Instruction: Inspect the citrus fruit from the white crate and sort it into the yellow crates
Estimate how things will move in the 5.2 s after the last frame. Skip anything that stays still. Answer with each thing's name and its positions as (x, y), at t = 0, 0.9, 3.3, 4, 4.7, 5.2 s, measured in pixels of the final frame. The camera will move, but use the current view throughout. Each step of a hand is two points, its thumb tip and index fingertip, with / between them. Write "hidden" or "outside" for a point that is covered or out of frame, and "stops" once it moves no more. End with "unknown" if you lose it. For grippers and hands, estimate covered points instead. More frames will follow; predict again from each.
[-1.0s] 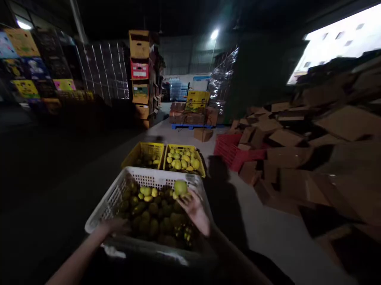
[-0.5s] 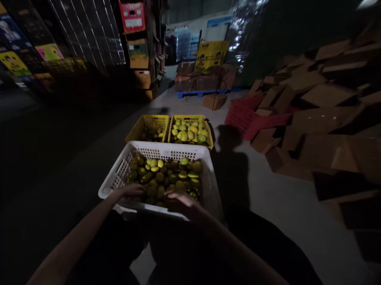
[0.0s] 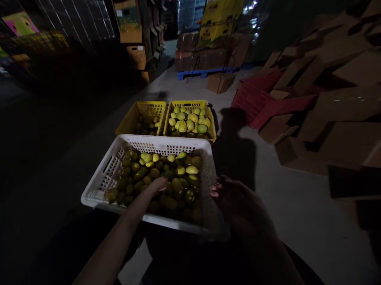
yellow citrus fruit: hidden hidden hidden (143, 183) (153, 161) (156, 171)
green citrus fruit: hidden hidden (183, 175) (174, 181) (172, 165) (167, 157)
right hand: (226, 182)/(228, 180) (214, 177)/(215, 176) (193, 160)/(188, 160) (184, 164)/(171, 164) (179, 150)/(169, 157) (151, 171)/(160, 154)

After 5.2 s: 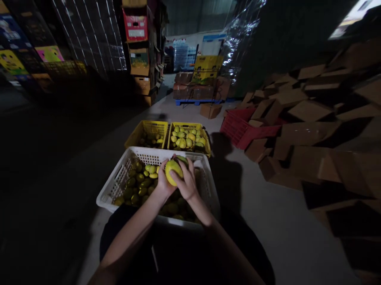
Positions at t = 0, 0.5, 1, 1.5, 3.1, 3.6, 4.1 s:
yellow citrus fruit: (173, 172) (184, 164) (181, 165) (186, 168) hidden (194, 174) hidden
green citrus fruit: (182, 162) (156, 158) (165, 164) (169, 163) (170, 165) (168, 167) (144, 163)
left hand: (168, 159)/(175, 157) (146, 147)/(156, 148) (158, 153)/(168, 155) (162, 154)/(169, 152) (165, 157)/(171, 153) (164, 159)/(172, 155) (139, 159)/(144, 154)
right hand: (171, 171)/(176, 160) (175, 170)/(181, 154) (175, 171)/(181, 156) (189, 158)/(186, 161) unknown

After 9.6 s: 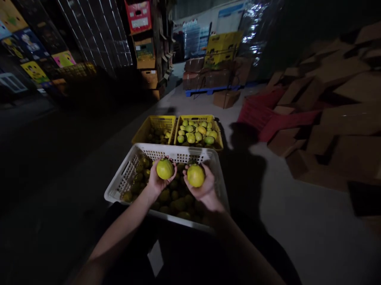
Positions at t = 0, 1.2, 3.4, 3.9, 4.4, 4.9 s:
oval yellow-green citrus fruit: (165, 169) (169, 168) (174, 157) (175, 158) (173, 160) (175, 166)
round yellow-green citrus fruit: hidden (193, 170) (201, 163) (194, 160) (193, 160) (191, 164)
left hand: (163, 156)/(169, 155) (167, 158)/(172, 154) (179, 163)/(171, 151) (182, 166)/(176, 152) (171, 161)/(171, 155) (174, 158)/(178, 157)

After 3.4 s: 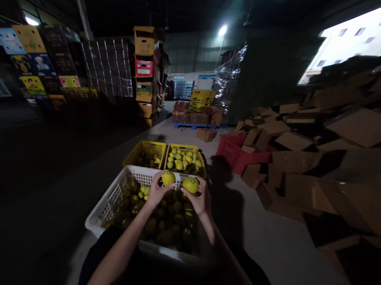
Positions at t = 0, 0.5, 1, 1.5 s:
oval yellow-green citrus fruit: (168, 178) (170, 179) (168, 181) (168, 187)
round yellow-green citrus fruit: (190, 185) (185, 182) (185, 182) (182, 186)
left hand: (173, 184)/(166, 173) (176, 186)/(171, 174) (166, 181)/(165, 176) (167, 180)/(171, 179)
right hand: (183, 189)/(194, 179) (178, 188)/(188, 175) (189, 184)/(189, 177) (183, 183)/(182, 182)

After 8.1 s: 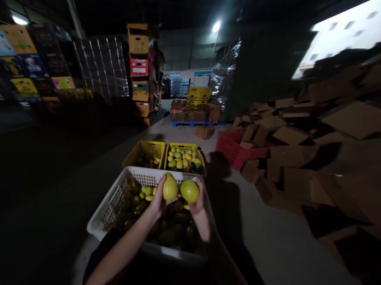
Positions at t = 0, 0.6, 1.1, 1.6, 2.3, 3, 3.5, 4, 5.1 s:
oval yellow-green citrus fruit: (170, 188) (166, 188) (159, 180) (157, 185) (157, 182) (158, 188) (160, 195) hidden (182, 201)
round yellow-green citrus fruit: hidden hidden (186, 187) (185, 189) (181, 185) (178, 185) (167, 187) (153, 193) (145, 194)
left hand: (165, 176)/(173, 180) (159, 171)/(169, 176) (154, 175)/(162, 171) (152, 175)/(158, 168) (150, 177)/(156, 173) (152, 180)/(159, 175) (156, 191)/(158, 182) (150, 186)/(156, 185) (139, 190)/(147, 187)

